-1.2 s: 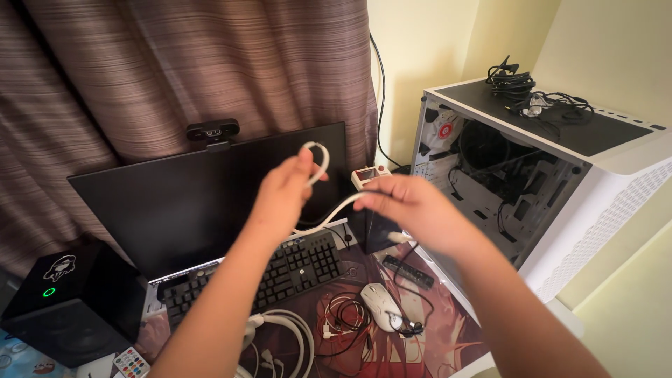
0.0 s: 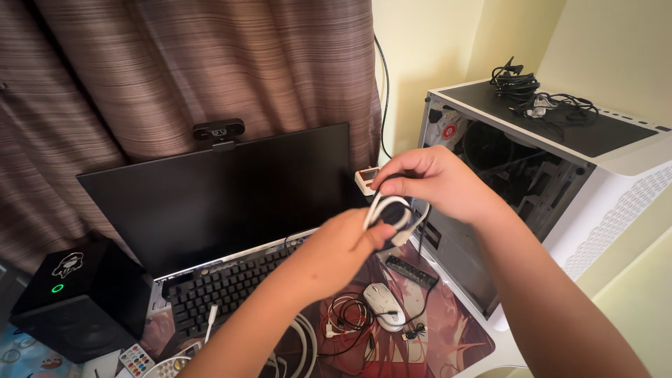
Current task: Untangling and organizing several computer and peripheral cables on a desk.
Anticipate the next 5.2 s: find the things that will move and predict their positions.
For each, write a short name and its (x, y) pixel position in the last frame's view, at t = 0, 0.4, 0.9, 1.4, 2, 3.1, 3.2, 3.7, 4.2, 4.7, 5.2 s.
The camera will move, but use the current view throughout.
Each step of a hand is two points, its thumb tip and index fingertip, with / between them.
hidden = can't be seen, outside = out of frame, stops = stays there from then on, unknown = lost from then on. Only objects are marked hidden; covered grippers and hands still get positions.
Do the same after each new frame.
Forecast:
bundle of white and black cables: (393, 213) (377, 204) (348, 182) (332, 188) (312, 183) (377, 226) (390, 224) (335, 190) (373, 200) (349, 220) (339, 176)
left hand: (389, 231)/(381, 236) (374, 215)/(367, 233) (326, 185)/(337, 216) (340, 177)/(352, 196) (308, 154)/(315, 182) (370, 240)/(361, 235) (389, 246)/(385, 234) (326, 204)/(317, 189) (360, 222)/(365, 200) (343, 227)/(345, 202) (343, 187)/(335, 173)
right hand: (385, 188)/(376, 186) (385, 184)/(360, 178) (416, 166)/(399, 160) (350, 218)/(339, 197) (356, 233)/(346, 225) (360, 210)/(351, 205) (358, 194)/(351, 190) (356, 250)/(364, 243) (374, 186)/(366, 193) (359, 219)/(359, 210) (347, 233)/(337, 228)

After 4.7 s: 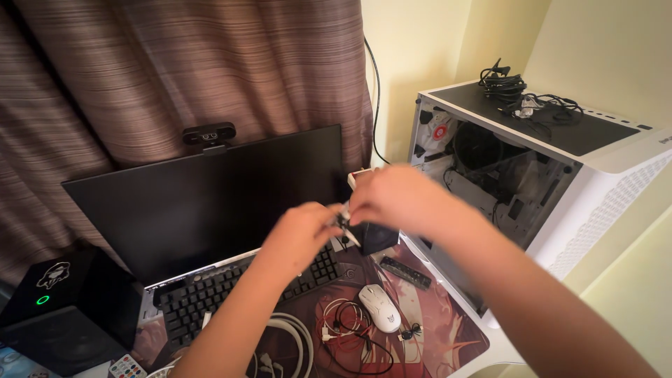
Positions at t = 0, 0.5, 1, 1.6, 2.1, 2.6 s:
bundle of white and black cables: (344, 223) (335, 180) (383, 226) (333, 186) (334, 198) (319, 231)
left hand: (339, 230)/(341, 205) (338, 190)/(330, 177) (359, 238)/(369, 216) (331, 189)/(323, 184) (328, 191)/(330, 192) (329, 208)/(338, 211)
right hand: (355, 222)/(354, 213) (343, 235)/(333, 231) (373, 185)/(366, 180) (346, 216)/(336, 193) (356, 211)/(333, 201) (347, 245)/(343, 237)

